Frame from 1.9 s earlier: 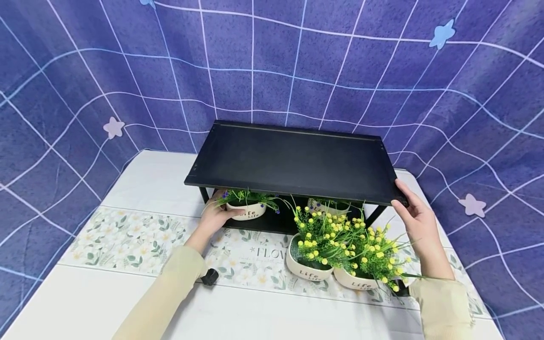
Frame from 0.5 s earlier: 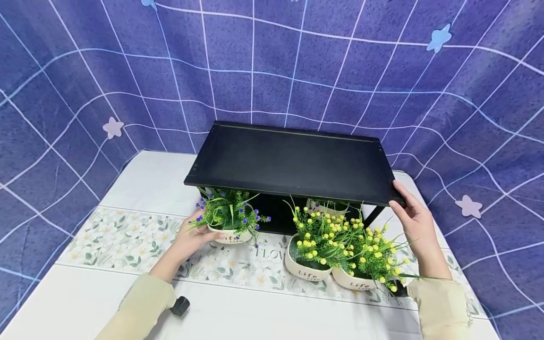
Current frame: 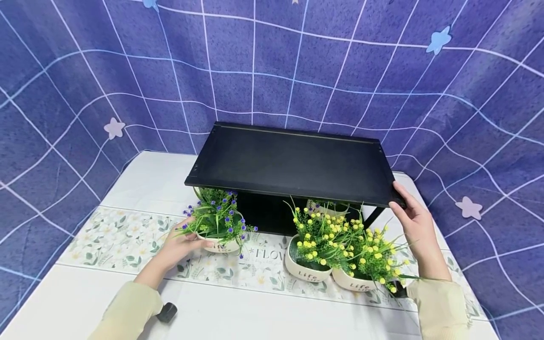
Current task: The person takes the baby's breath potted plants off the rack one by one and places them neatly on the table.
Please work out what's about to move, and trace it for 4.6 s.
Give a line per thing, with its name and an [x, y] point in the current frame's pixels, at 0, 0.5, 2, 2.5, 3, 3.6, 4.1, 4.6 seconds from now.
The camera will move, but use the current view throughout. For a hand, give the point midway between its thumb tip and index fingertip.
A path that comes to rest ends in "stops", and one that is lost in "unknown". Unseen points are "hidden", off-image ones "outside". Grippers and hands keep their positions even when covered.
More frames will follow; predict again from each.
purple baby's breath in white pot: [218, 227] [214, 232] [252, 236] [263, 238] [264, 238] [271, 240] [278, 245] [280, 246]
left hand: [198, 229] [190, 232] [235, 235] [241, 236] [246, 237] [255, 242] [259, 244] [264, 247]

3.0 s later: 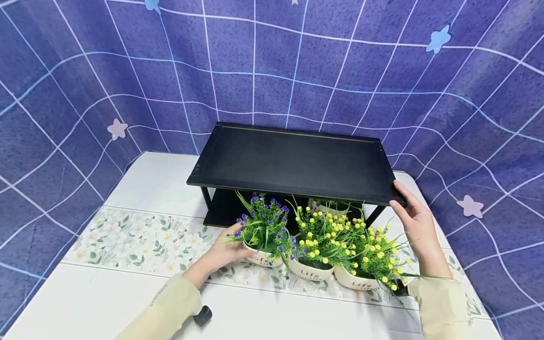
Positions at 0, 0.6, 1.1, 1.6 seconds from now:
purple baby's breath in white pot: [266, 238] [273, 240] [280, 244] [282, 246]
left hand: [248, 237] [257, 242] [261, 244] [266, 246]

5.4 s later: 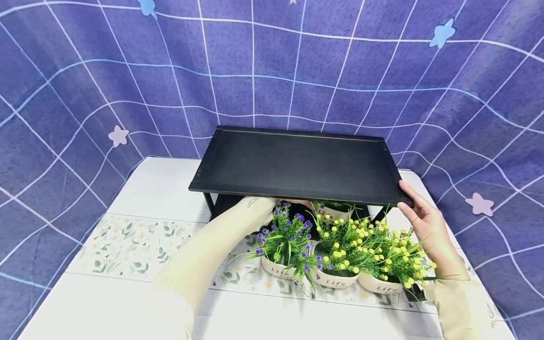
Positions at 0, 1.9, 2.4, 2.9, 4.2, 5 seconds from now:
purple baby's breath in white pot: [333, 210] hidden hidden [287, 206] [267, 206] [250, 212]

